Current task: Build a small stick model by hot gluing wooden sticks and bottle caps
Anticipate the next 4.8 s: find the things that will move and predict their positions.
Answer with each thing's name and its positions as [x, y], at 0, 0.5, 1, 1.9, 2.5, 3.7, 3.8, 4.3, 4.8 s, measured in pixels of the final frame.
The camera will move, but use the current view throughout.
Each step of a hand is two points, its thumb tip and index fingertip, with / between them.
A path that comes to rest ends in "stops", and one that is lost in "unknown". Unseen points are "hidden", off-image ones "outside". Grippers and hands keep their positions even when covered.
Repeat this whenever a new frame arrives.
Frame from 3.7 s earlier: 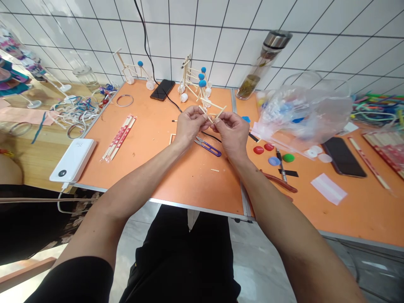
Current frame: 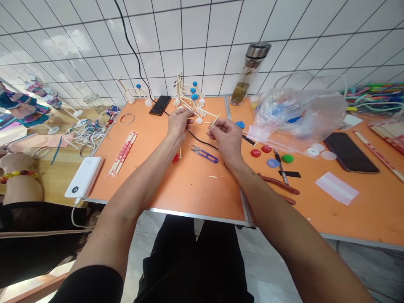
T-shaped wooden stick assembly: [214, 118] [211, 120] [209, 121] [208, 121] [210, 120] [213, 118] [212, 118] [213, 118] [233, 102]
short wooden stick: [188, 107] [196, 117] [199, 117] [199, 118] [197, 118] [198, 124] [198, 124] [203, 125] [203, 142]
left hand: [193, 110]/[190, 112] [199, 116]/[197, 120] [201, 118]/[200, 121] [203, 118]/[201, 121] [200, 119]/[199, 122] [202, 124]/[200, 127] [202, 125]/[200, 127] [199, 124]/[198, 124] [194, 147]/[199, 148]
right hand: [210, 126]/[213, 127] [206, 128]/[210, 128] [204, 130]/[207, 130] [204, 131]/[207, 130] [204, 129]/[209, 129] [205, 126]/[211, 127] [205, 127]/[210, 128] [207, 128]/[212, 129] [226, 114]/[234, 116]

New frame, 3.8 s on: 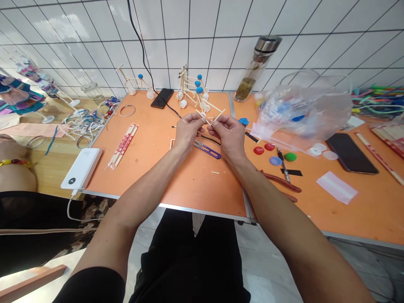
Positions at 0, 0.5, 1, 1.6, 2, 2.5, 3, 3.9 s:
T-shaped wooden stick assembly: [218, 112] [219, 112] [241, 95] [253, 104] [231, 115] [211, 113] [189, 105] [185, 99]
short wooden stick: [203, 118] [208, 119] [207, 137] [208, 170] [203, 167] stops
short wooden stick: hidden hidden [214, 118] [214, 118] [214, 118] [214, 118] [214, 118] [212, 135]
left hand: [207, 119]/[205, 121] [204, 118]/[203, 118] [198, 141]/[203, 142] [197, 164]/[201, 167] [225, 142]/[229, 139] [213, 124]/[212, 127] [194, 116]/[194, 118] [198, 109]/[192, 112]
right hand: [210, 120]/[215, 122] [212, 122]/[217, 123] [233, 108]/[241, 110] [246, 118]/[252, 116] [227, 129]/[230, 127] [214, 123]/[215, 124] [223, 117]/[219, 117] [223, 137]/[218, 135]

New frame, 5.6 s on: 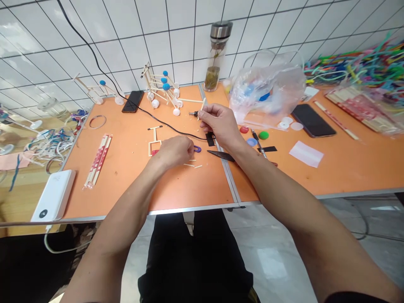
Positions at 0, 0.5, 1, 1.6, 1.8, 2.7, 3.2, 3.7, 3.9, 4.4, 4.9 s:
T-shaped wooden stick assembly: [198, 104] [198, 104] [194, 104] [191, 105] [189, 108] [187, 109] [184, 119] [177, 128] [174, 133] [185, 156] [175, 171]
short wooden stick: hidden [193, 158] [188, 143] [181, 126] [180, 121] [182, 119] [177, 152] hidden hidden hidden [177, 152]
right hand: [194, 112]/[201, 116] [195, 113]/[200, 116] [194, 114]/[202, 116] [193, 116]/[200, 116] [191, 117]/[198, 118] [189, 118]/[196, 119] [187, 126]/[194, 126] [179, 133]/[187, 133] [176, 136]/[184, 137] [190, 127]/[193, 124] [193, 126]/[193, 123]

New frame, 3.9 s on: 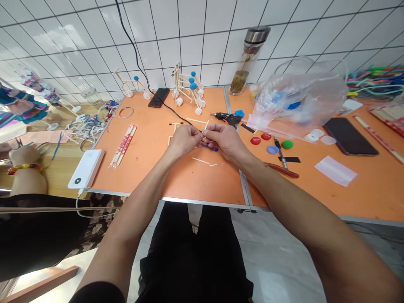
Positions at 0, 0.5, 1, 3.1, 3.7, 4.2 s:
T-shaped wooden stick assembly: [202, 125] [206, 148] [203, 154] stops
chopstick packet with red-printed wrapper: [126, 146] [126, 146] [126, 146] [125, 147] [169, 125] [177, 123]
left hand: [203, 135]/[200, 143] [198, 155]/[200, 162] [162, 138]/[164, 142] [144, 138]/[144, 135] [165, 110]/[161, 110] [181, 104]/[181, 119]
right hand: [197, 132]/[205, 134] [211, 125]/[214, 123] [214, 125]/[215, 122] [207, 134]/[202, 135] [186, 147]/[188, 154] [192, 142]/[198, 154]

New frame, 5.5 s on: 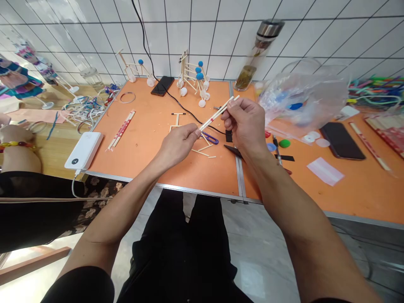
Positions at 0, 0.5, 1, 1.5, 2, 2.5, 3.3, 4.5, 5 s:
chopstick packet with red-printed wrapper: [208, 123] [145, 109] [144, 122] [143, 129] stops
long bare wooden chopstick: [220, 113] [241, 99] [231, 103] [224, 108] [204, 101] [182, 105] [190, 112] [195, 125] [199, 124]
red-handled scissors: [242, 155] [242, 155] [242, 155] [242, 155] [242, 155] [252, 159] [242, 101] [227, 106] [231, 109]
left hand: [200, 131]/[195, 143] [140, 118]/[143, 123] [141, 126]/[140, 128] [201, 104]/[201, 106] [208, 103]/[209, 104] [192, 94]/[191, 89] [203, 99]/[202, 98] [209, 113]/[217, 105] [214, 115]/[224, 109]
right hand: [225, 95]/[229, 113] [266, 78]/[267, 92] [252, 81]/[250, 98] [241, 84]/[239, 103] [237, 95]/[239, 100] [257, 169]/[258, 160] [233, 113]/[230, 123] [226, 118]/[220, 117] [229, 122]/[226, 122]

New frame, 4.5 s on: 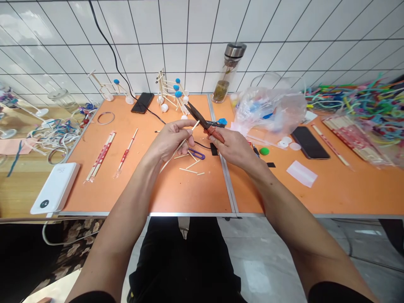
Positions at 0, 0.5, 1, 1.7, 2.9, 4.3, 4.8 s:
T-shaped wooden stick assembly: [193, 160] [193, 160] [193, 160] [193, 160] [193, 160] [196, 160] [193, 130]
long bare wooden chopstick: [180, 146] [184, 145] [200, 137] [191, 139] [187, 136] [212, 122] [219, 110]
red-handled scissors: [208, 127] [212, 128] [226, 129] [249, 157] [237, 168] stops
left hand: [192, 134]/[198, 125] [197, 135]/[206, 128] [210, 134]/[217, 132] [200, 138]/[205, 132] [197, 118]/[193, 122] [191, 162]/[190, 165] [197, 136]/[187, 139]
right hand: [209, 136]/[204, 134] [212, 139]/[210, 138] [221, 137]/[224, 143] [248, 163]/[249, 163] [203, 133]/[208, 137] [212, 132]/[216, 136] [216, 121]/[221, 127]

